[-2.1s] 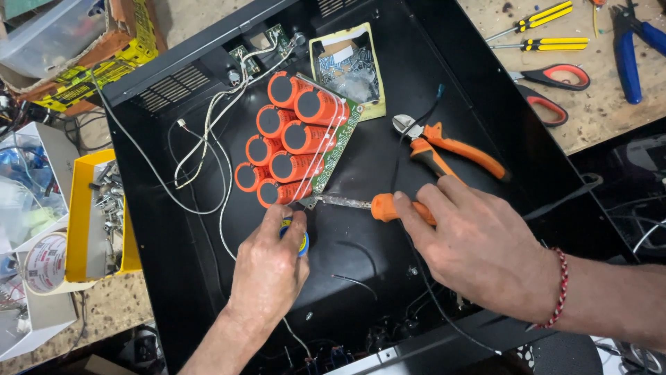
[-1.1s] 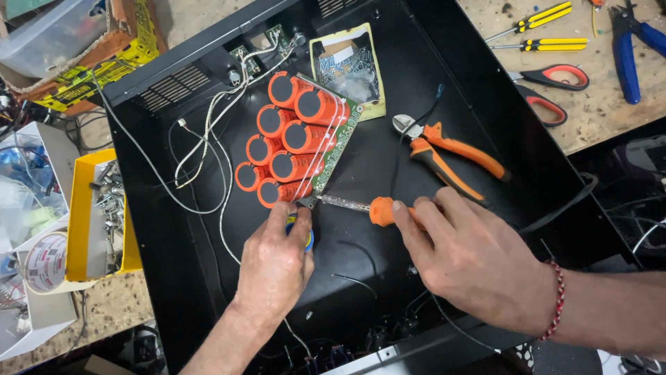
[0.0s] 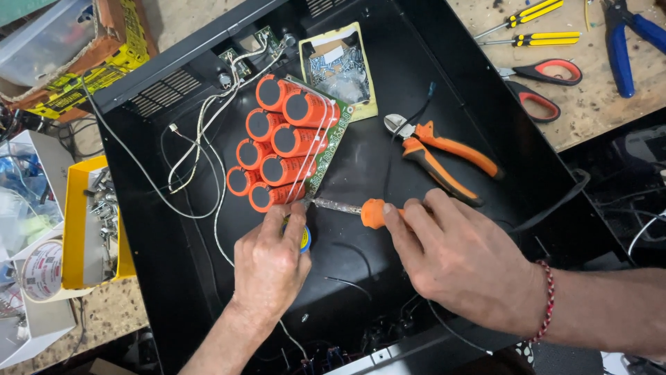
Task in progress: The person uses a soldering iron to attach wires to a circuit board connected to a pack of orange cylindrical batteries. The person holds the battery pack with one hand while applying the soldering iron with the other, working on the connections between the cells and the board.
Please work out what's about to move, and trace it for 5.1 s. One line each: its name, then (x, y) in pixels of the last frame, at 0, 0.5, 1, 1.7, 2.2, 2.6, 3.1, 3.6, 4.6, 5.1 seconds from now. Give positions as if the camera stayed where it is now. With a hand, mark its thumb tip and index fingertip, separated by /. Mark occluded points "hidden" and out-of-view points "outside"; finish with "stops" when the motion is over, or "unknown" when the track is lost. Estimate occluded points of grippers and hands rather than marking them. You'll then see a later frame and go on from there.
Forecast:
orange-handled soldering iron: (375, 214) (375, 213) (375, 212) (376, 213) (397, 174) (360, 165) (320, 127) (318, 143) (388, 205) (378, 206)
blue and yellow solder wire spool: (301, 237) (303, 235) (307, 233) (310, 232) (325, 281) (353, 258) (273, 259) (244, 279) (262, 286) (268, 280)
left hand: (281, 242)/(297, 207) (282, 238)/(298, 202) (284, 230)/(300, 200) (290, 213)/(303, 195) (354, 254)/(347, 234) (390, 234)/(371, 207) (272, 282)/(287, 194) (267, 282)/(284, 236) (272, 266)/(262, 244) (271, 265)/(262, 240)
right hand: (406, 216)/(389, 206) (403, 217)/(390, 205) (404, 218)/(389, 205) (402, 217)/(391, 204) (406, 210)/(436, 193) (372, 209)/(392, 208) (352, 185)/(356, 184) (349, 192)/(348, 184) (432, 208)/(406, 193) (410, 220)/(393, 194)

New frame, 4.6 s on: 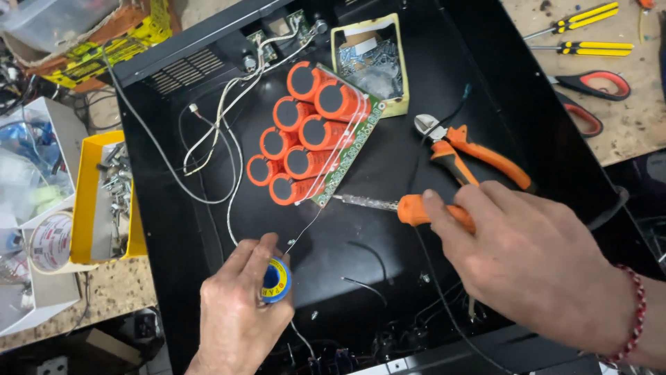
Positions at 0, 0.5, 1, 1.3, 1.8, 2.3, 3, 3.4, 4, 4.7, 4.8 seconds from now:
orange-handled soldering iron: (413, 209) (402, 209) (398, 209) (397, 209) (396, 209) (392, 213) (387, 217) stops
blue and yellow solder wire spool: (274, 280) (280, 274) (285, 270) (285, 270) (284, 270) (286, 269) (290, 267) (292, 267) (293, 263) (301, 258) (301, 257)
left hand: (284, 260)/(277, 237) (284, 259)/(276, 232) (280, 266)/(278, 230) (283, 265)/(278, 231) (284, 260)/(277, 230) (283, 258)/(279, 231) (273, 274)/(280, 236) (275, 269)/(282, 231) (276, 263)/(283, 229) (278, 261)/(289, 224) (279, 262)/(288, 224)
right hand: (460, 217)/(434, 199) (434, 227)/(419, 199) (431, 229)/(415, 197) (429, 228)/(413, 196) (432, 221)/(413, 200) (433, 214)/(411, 211) (428, 214)/(404, 218) (424, 215)/(402, 219) stops

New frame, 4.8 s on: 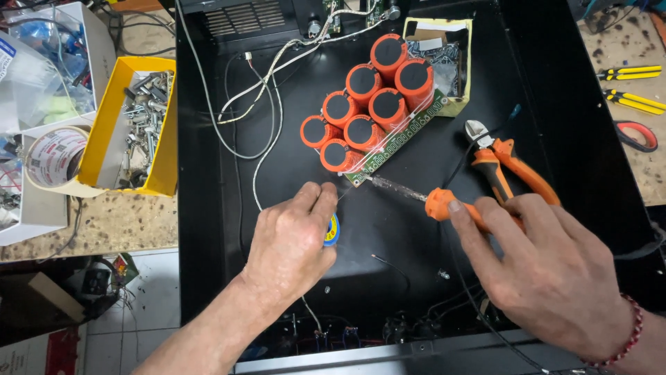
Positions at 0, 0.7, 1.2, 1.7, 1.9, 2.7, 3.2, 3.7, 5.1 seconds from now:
orange-handled soldering iron: (440, 204) (439, 204) (438, 204) (437, 204) (438, 204) (438, 204) (478, 191) (494, 181) (488, 171)
blue and yellow solder wire spool: (331, 230) (332, 227) (335, 225) (338, 223) (339, 221) (342, 219) (340, 222) (368, 210) (389, 193)
left hand: (305, 231)/(327, 194) (308, 227)/(329, 189) (308, 222)/(331, 188) (311, 221)/(334, 187) (313, 216)/(335, 185) (314, 214)/(337, 183) (312, 213)/(339, 180) (341, 185)/(362, 161) (361, 175)/(379, 149)
right hand: (482, 209)/(457, 207) (488, 218)/(460, 212) (488, 217)/(456, 211) (487, 214)/(457, 211) (484, 214)/(457, 211) (489, 217)/(458, 210) (511, 230)/(500, 196) (525, 204)/(519, 184) (519, 189)/(511, 172)

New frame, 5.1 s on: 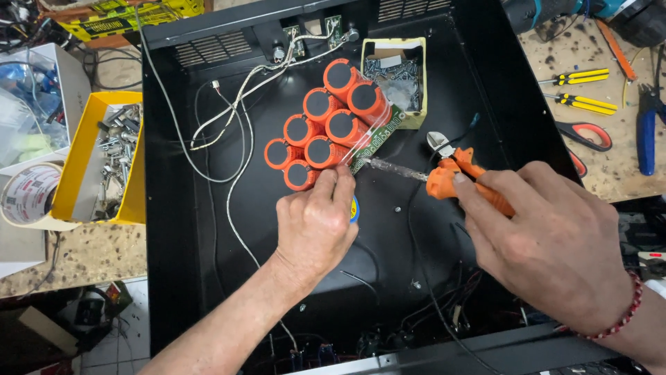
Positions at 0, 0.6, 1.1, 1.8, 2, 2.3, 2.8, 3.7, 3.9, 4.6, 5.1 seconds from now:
blue and yellow solder wire spool: (353, 209) (360, 204) (362, 208) (357, 209) (357, 209) (356, 207) (358, 204) (360, 203) (369, 199) (361, 202) (360, 202)
left hand: (325, 193)/(340, 168) (332, 188)/(347, 167) (333, 194)/(350, 170) (331, 195)/(347, 169) (330, 192)/(347, 170) (329, 193)/(346, 168) (331, 190)/(349, 167) (335, 192)/(349, 165) (340, 190)/(357, 164) (336, 191)/(352, 166) (352, 174)/(354, 164)

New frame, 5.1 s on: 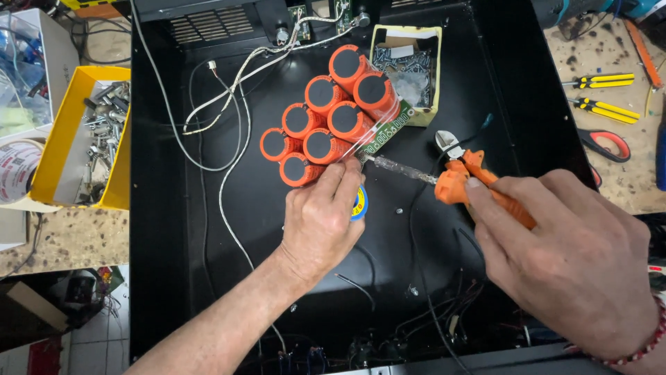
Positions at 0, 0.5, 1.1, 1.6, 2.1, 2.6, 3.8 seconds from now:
orange-handled soldering iron: (451, 186) (451, 186) (452, 187) (451, 188) (461, 186) (475, 195) (511, 163)
blue and yellow solder wire spool: (358, 203) (360, 200) (361, 196) (363, 194) (357, 201) (207, 290) (243, 351)
green circuit board with orange cylindrical cells: (339, 118) (339, 117) (338, 117) (337, 117) (335, 118) (320, 134) (320, 134)
left hand: (351, 172)/(354, 162) (343, 178)/(355, 161) (338, 185)/(356, 162) (335, 185)/(354, 158) (334, 189)/(354, 165) (249, 273)/(225, 235) outside/(259, 286)
right hand: (482, 209)/(474, 186) (479, 209)/(475, 185) (480, 210)/(475, 187) (479, 210)/(474, 189) (491, 199)/(487, 191) (503, 218)/(497, 190) (539, 180)/(543, 151)

